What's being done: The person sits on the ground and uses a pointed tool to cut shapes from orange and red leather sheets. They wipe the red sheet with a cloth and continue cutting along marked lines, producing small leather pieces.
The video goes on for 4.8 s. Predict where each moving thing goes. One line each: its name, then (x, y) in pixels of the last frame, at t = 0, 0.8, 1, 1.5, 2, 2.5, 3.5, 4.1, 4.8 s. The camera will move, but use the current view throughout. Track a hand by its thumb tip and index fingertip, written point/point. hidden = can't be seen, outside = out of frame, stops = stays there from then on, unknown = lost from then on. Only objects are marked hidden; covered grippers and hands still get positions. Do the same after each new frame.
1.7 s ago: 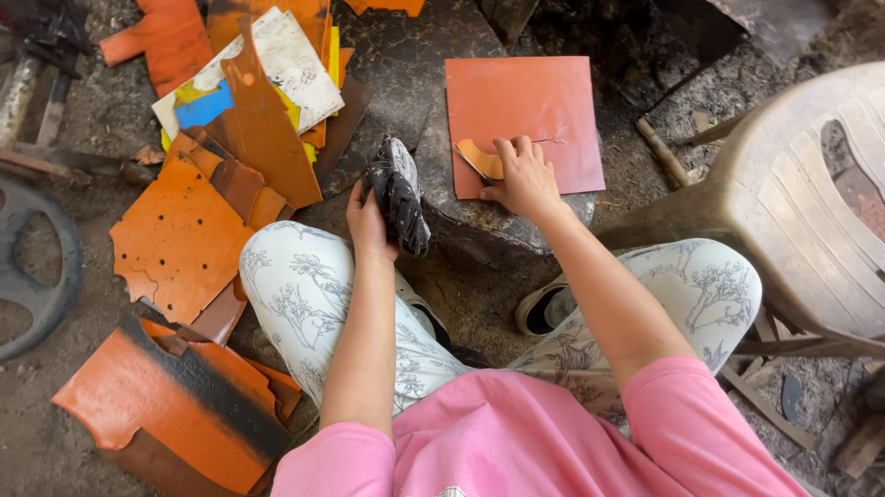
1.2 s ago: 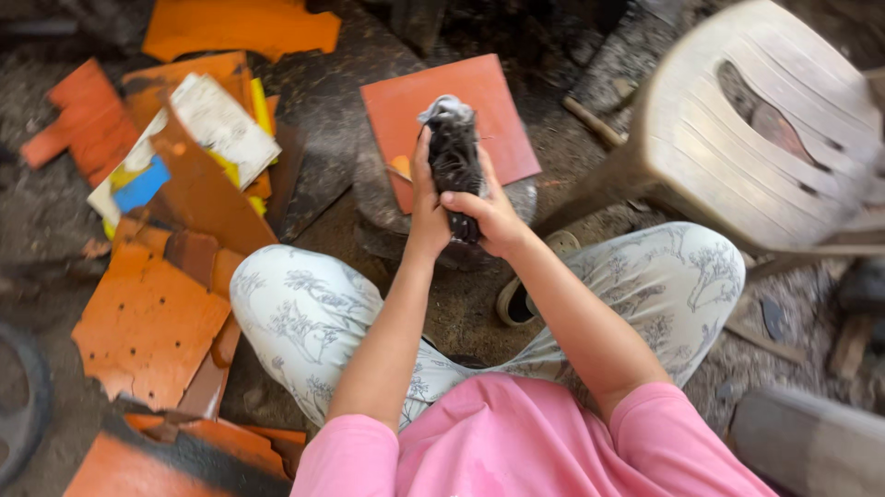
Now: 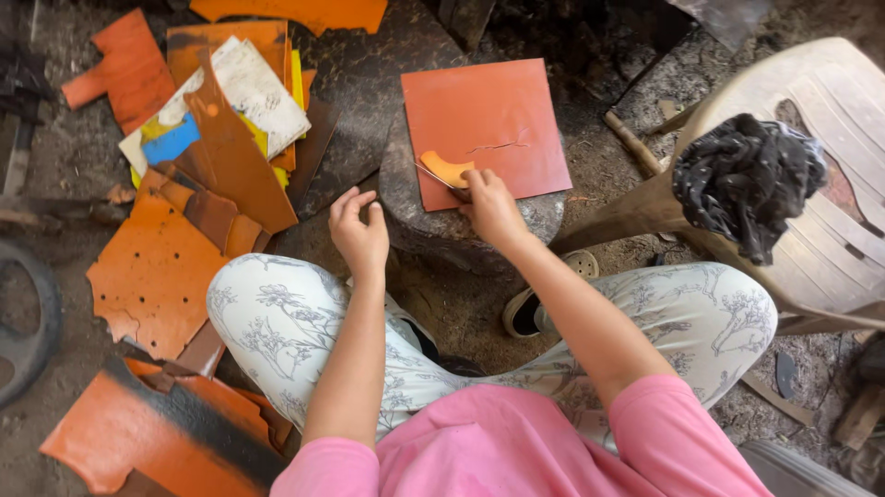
square red leather sheet: (485, 133) (491, 141) (492, 159) (487, 180) (482, 180) (485, 185) (484, 198) stops
small curved orange leather template: (445, 170) (445, 170) (445, 170) (445, 170) (445, 170) (445, 170) (407, 152) (410, 142) (408, 142)
awl with dark handle: (451, 188) (562, 145) (556, 183) (523, 215) (563, 161) (525, 171) (486, 153) (493, 155) (493, 136)
left hand: (375, 206)/(372, 197) (446, 226)/(445, 213) (461, 229)/(458, 214) (496, 255)/(471, 228) (525, 281)/(485, 225) (436, 267)/(441, 228) (439, 196)/(424, 161) (427, 174)/(407, 142) (433, 199)/(425, 158)
right hand: (461, 207)/(459, 174) (533, 168)/(572, 152) (526, 205)/(570, 185) (504, 234)/(549, 207) (535, 177)/(570, 155) (511, 188)/(532, 175) (485, 161)/(495, 159) (495, 172)/(507, 161) (487, 139)/(495, 136)

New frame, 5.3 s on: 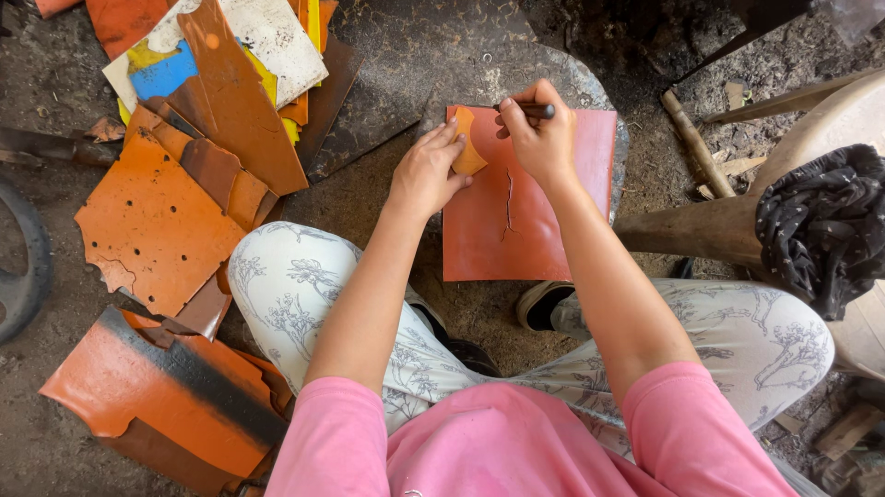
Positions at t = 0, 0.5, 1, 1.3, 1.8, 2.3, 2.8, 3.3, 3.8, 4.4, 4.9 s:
awl with dark handle: (527, 109) (518, 95) (520, 93) (525, 85) (511, 74) (525, 124) (523, 147) (534, 180) (526, 192) (548, 168) (555, 167)
left hand: (467, 183)/(463, 136) (463, 181)/(461, 137) (462, 181)/(457, 136) (464, 180)/(459, 135) (462, 174)/(458, 133) (464, 169)/(460, 134) (465, 175)/(458, 138) (464, 179)/(459, 136) (458, 141)/(454, 124) stops
right hand: (507, 99)/(514, 106) (499, 86)/(506, 98) (507, 86)/(513, 97) (506, 80)/(516, 92) (495, 75)/(505, 86) (511, 112)/(522, 127) (511, 138)/(523, 148) (524, 170)/(539, 186) (512, 181)/(519, 196) (530, 159)/(540, 173) (539, 158)/(549, 172)

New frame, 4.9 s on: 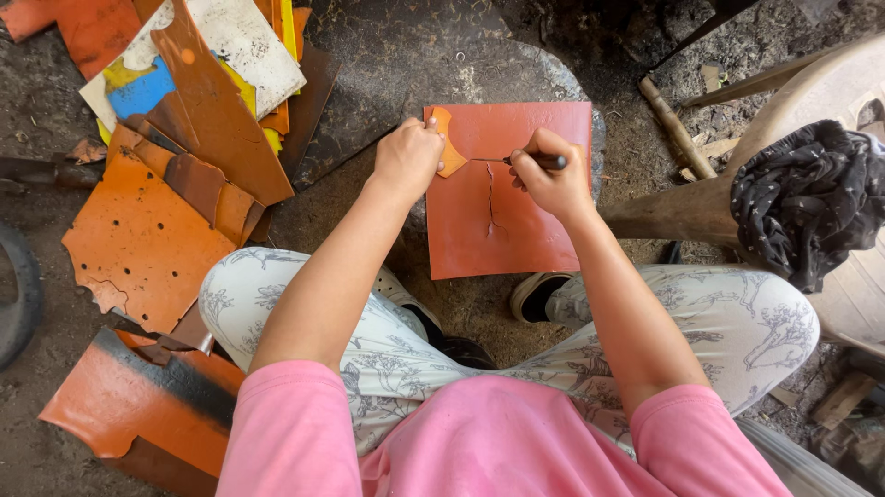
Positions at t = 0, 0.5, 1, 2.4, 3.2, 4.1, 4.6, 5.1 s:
small curved orange leather template: (445, 142) (450, 155) (455, 162) (444, 135) (446, 131) (444, 128) stops
awl with dark handle: (534, 160) (478, 209) (469, 181) (470, 92) (472, 61) (487, 53) (497, 58) (531, 107)
left hand: (437, 144)/(430, 132) (446, 126)/(454, 125) (452, 133)/(465, 125) (477, 166)/(466, 148) (471, 169)/(463, 154) (464, 175)/(458, 161) (460, 170)/(457, 158) (447, 166)/(450, 161)
right hand: (517, 152)/(528, 166) (462, 193)/(470, 199) (452, 166)/(471, 176) (452, 101)/(463, 108) (450, 67)/(469, 73) (462, 57)/(483, 67) (470, 60)/(490, 70) (505, 88)/(513, 99)

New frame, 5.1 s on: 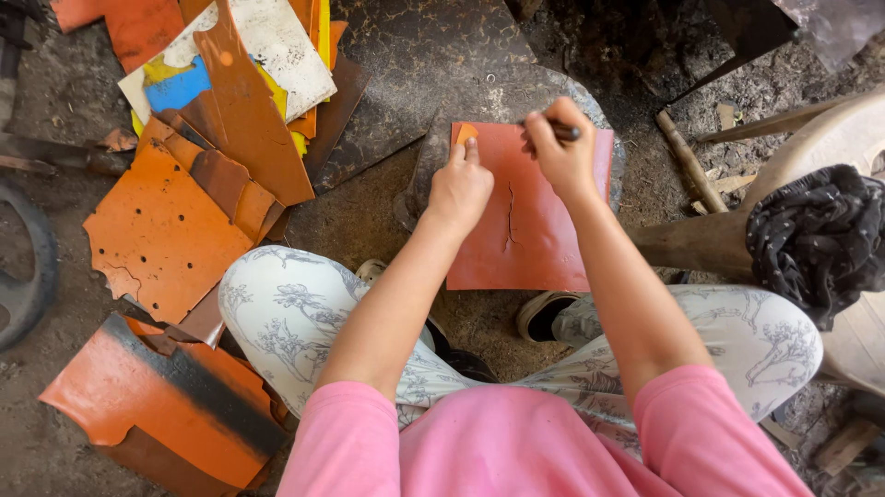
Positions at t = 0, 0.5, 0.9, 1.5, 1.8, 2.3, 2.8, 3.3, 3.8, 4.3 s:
small curved orange leather template: (466, 139) (464, 149) (456, 155) (455, 130) (520, 150) (511, 153) (491, 197) (458, 228) (468, 219) (456, 223)
awl with dark handle: (556, 131) (601, 164) (613, 167) (619, 164) (627, 164) (545, 171) (526, 216) (497, 254) (490, 252) (476, 247)
left hand: (468, 182)/(471, 177) (483, 178)/(469, 137) (457, 157)/(424, 129) (453, 139)/(444, 131) (510, 150)/(512, 137) (424, 164)/(417, 147) (437, 199)/(434, 184) (445, 225)/(441, 202) (452, 209)/(449, 195) (425, 237)/(453, 216)
right hand: (532, 112)/(539, 123) (587, 149)/(582, 148) (599, 150)/(593, 148) (608, 146)/(602, 142) (616, 145)/(610, 142) (529, 179)/(535, 164) (498, 217)/(517, 215) (486, 261)/(490, 255) (473, 256)/(482, 251) (472, 264)/(472, 254)

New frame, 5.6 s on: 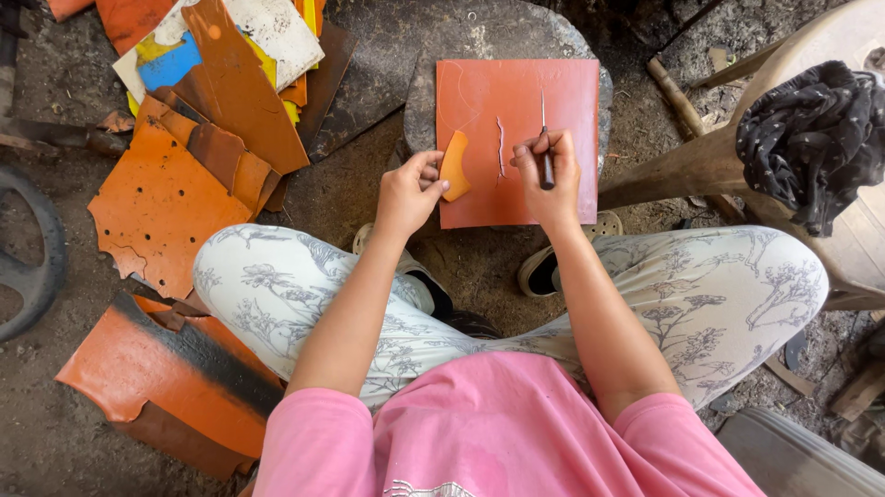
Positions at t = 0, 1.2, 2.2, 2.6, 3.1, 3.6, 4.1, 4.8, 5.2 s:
small curved orange leather template: (454, 166) (454, 168) (455, 168) (455, 167) (454, 166) (452, 181) (461, 203) (457, 184) (458, 189)
awl with dark handle: (545, 152) (509, 170) (558, 147) (481, 183) (483, 183) (515, 167) (538, 161) (485, 182) (561, 150)
left hand: (447, 182)/(441, 156) (448, 180)/(433, 166) (443, 181)/(434, 162) (447, 186)/(436, 165) (448, 186)/(437, 163) (450, 198)/(428, 176) (444, 187)/(454, 190) (448, 204)/(442, 163) (449, 205)/(439, 153)
right hand: (521, 148)/(537, 150) (492, 170)/(507, 167) (543, 140)/(553, 137) (469, 200)/(475, 185) (474, 196)/(478, 186) (501, 169)/(509, 165) (523, 157)/(532, 157) (466, 207)/(478, 184) (547, 141)/(552, 135)

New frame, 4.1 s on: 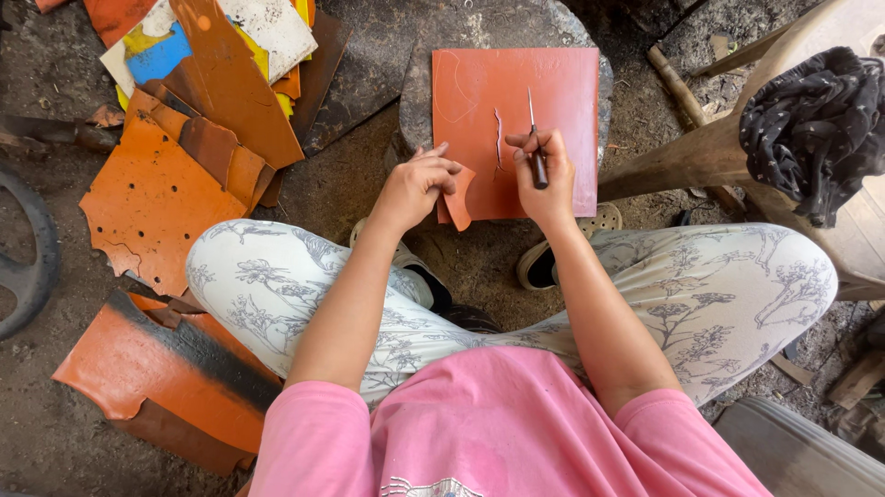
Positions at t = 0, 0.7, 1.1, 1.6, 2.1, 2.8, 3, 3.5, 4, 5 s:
small curved orange leather template: (458, 196) (454, 177) (455, 181) stops
awl with dark handle: (536, 152) (483, 174) (560, 141) (524, 154) (510, 145) (498, 137) (514, 140) (516, 177) (500, 202) (511, 217)
left hand: (441, 179)/(451, 183) (445, 197)/(439, 155) (446, 198)/(435, 145) (456, 212)/(447, 156) (466, 225)/(460, 178) (464, 221)/(461, 181) (465, 220)/(461, 180) (465, 215)/(460, 179) (460, 206)/(463, 179) (457, 209)/(459, 172)
right hand: (521, 148)/(531, 148) (463, 200)/(476, 177) (545, 132)/(550, 125) (510, 154)/(521, 143) (490, 139)/(498, 143) (481, 133)/(491, 140) (495, 136)/(504, 145) (502, 162)/(514, 176) (487, 187)/(505, 201) (495, 205)/(504, 214)

